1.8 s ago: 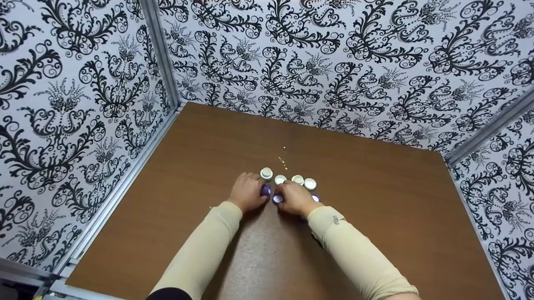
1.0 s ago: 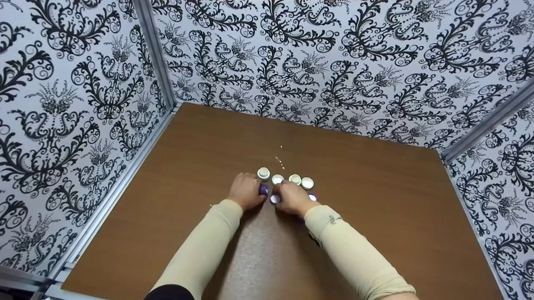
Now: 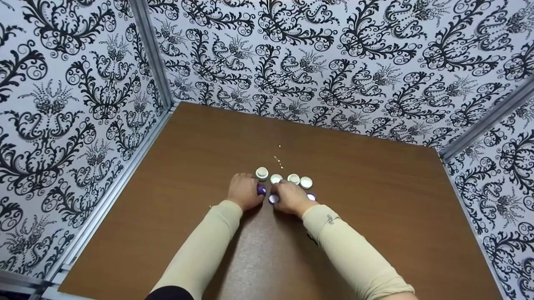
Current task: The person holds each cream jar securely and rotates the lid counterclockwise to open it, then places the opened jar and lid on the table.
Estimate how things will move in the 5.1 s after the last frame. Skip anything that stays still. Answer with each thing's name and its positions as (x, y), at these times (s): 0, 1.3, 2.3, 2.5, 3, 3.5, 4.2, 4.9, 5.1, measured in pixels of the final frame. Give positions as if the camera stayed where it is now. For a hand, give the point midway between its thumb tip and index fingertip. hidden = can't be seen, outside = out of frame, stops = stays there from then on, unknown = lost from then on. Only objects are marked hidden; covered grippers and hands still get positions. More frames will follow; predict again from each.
left hand: (259, 196) (258, 195) (250, 203) (250, 204) (251, 204) (251, 204) (252, 201) (256, 204) (257, 203)
right hand: (276, 203) (276, 203) (276, 203) (277, 203) (277, 204) (276, 202) (276, 200) (262, 200) (262, 201)

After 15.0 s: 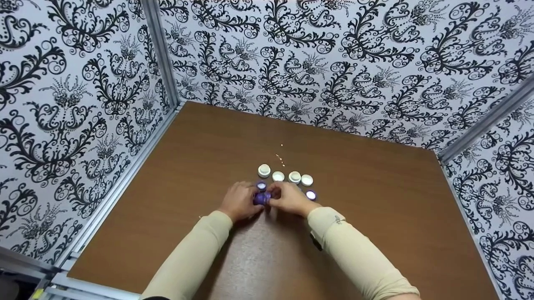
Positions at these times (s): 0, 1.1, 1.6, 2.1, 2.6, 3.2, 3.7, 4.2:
purple jar lid with white lining: (267, 198) (268, 205) (269, 206) (272, 207) stops
right hand: (270, 200) (270, 208) (270, 208) (274, 210) stops

